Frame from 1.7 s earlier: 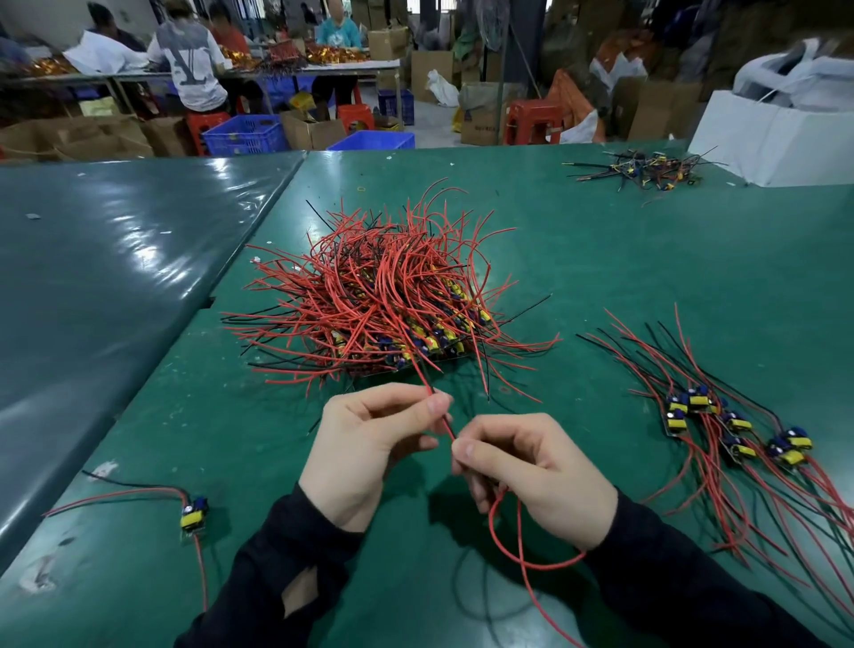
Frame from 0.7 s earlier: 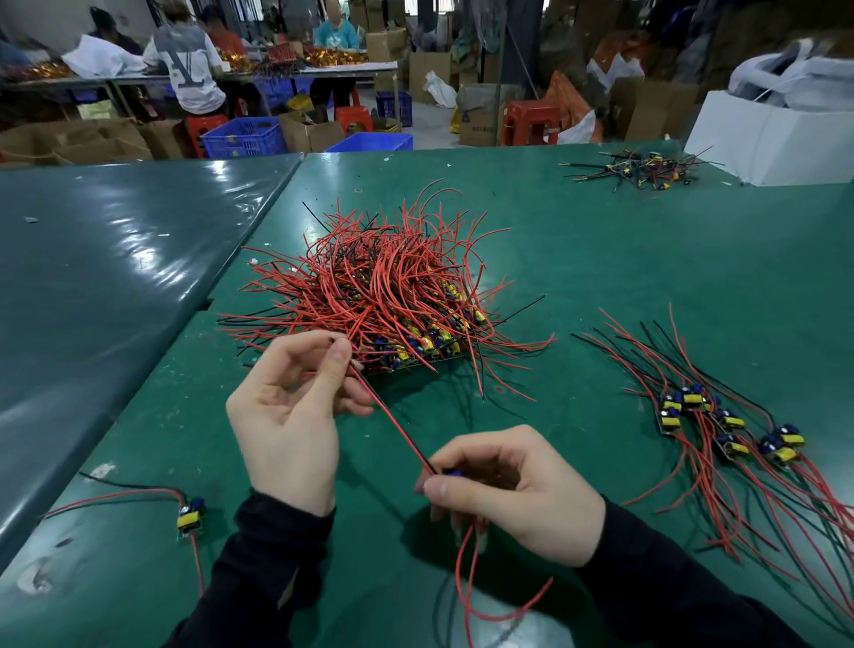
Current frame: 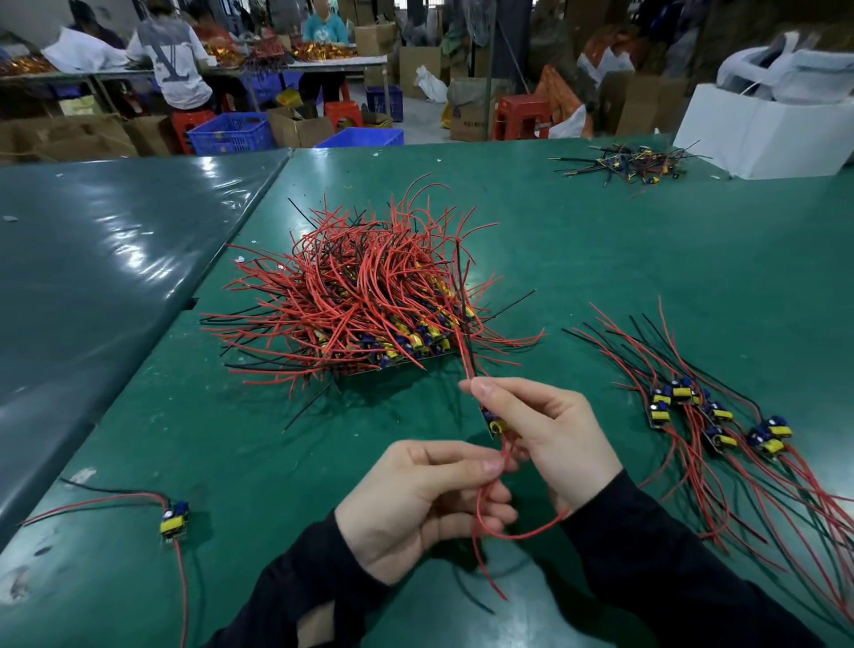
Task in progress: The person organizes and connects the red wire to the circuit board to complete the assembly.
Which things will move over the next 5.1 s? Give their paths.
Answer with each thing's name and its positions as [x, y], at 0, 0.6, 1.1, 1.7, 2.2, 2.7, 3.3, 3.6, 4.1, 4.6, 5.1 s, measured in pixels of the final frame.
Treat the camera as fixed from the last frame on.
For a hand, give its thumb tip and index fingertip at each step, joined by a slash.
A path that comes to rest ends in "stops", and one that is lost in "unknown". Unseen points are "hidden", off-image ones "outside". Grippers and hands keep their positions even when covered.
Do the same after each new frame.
small circuit board with red and black wires: [494, 422] [500, 403] [483, 413] [479, 415] [475, 420] [484, 408] [484, 409] [491, 404] [483, 408] [476, 382] [489, 376]
left hand: [506, 478]/[523, 482] [485, 446]/[486, 455] [479, 452]/[491, 466] [468, 438]/[480, 467] [476, 435]/[492, 473] [475, 422]/[509, 455] [471, 436]/[488, 467] [477, 429]/[489, 457] [477, 424]/[471, 465] [452, 411]/[470, 434] [462, 426]/[485, 459]
right hand: [477, 391]/[459, 392] [491, 386]/[482, 389] [471, 401]/[467, 393] [470, 404]/[468, 409] [466, 411]/[460, 414] [478, 397]/[471, 395] [472, 397]/[471, 401] [475, 383]/[477, 391] [475, 391]/[470, 396] [453, 422]/[433, 414] [471, 392]/[464, 413]

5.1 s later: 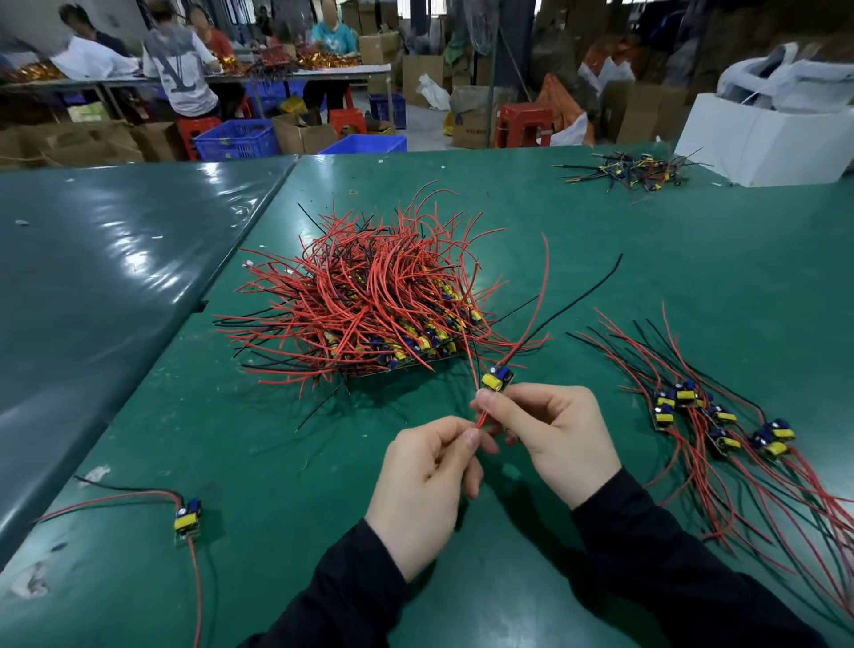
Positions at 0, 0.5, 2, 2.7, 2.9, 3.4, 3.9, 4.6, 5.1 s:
small circuit board with red and black wires: [496, 378] [513, 365] [545, 343] [543, 360] [573, 347] [589, 340] [505, 358] [481, 404] [503, 391]
left hand: [470, 428]/[493, 460] [471, 427]/[498, 453] [480, 437]/[506, 457] [435, 413]/[446, 449] [448, 411]/[462, 445] [446, 405]/[444, 445] [458, 431]/[486, 441] [473, 439]/[481, 457] [477, 458]/[489, 481]
right hand: [480, 394]/[472, 414] [491, 380]/[489, 398] [504, 370]/[486, 383] [495, 380]/[475, 400] [522, 358]/[506, 372] [538, 351]/[512, 354] [472, 393]/[460, 406] [477, 394]/[459, 396] [490, 393]/[485, 387]

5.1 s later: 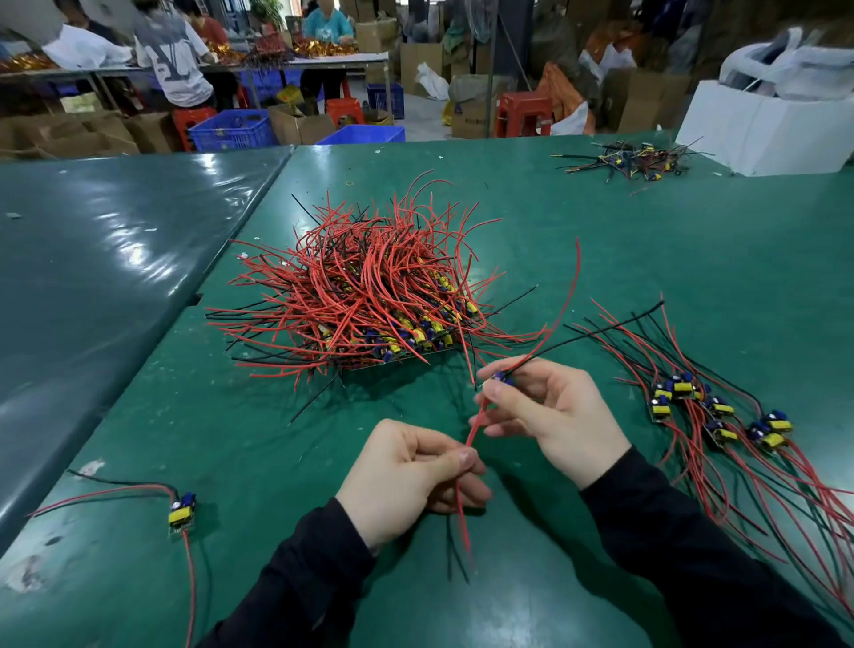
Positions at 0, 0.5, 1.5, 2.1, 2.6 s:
small circuit board with red and black wires: [498, 383] [524, 369] [507, 387] [703, 390] [692, 389]
left hand: [473, 451]/[484, 474] [505, 481]/[502, 506] [525, 509]/[522, 505] [525, 474]/[516, 466] [488, 452]/[511, 452]
right hand: [485, 386]/[480, 380] [513, 364]/[507, 362] [495, 371]/[482, 366] [694, 412]/[692, 389] [673, 348]/[663, 317]

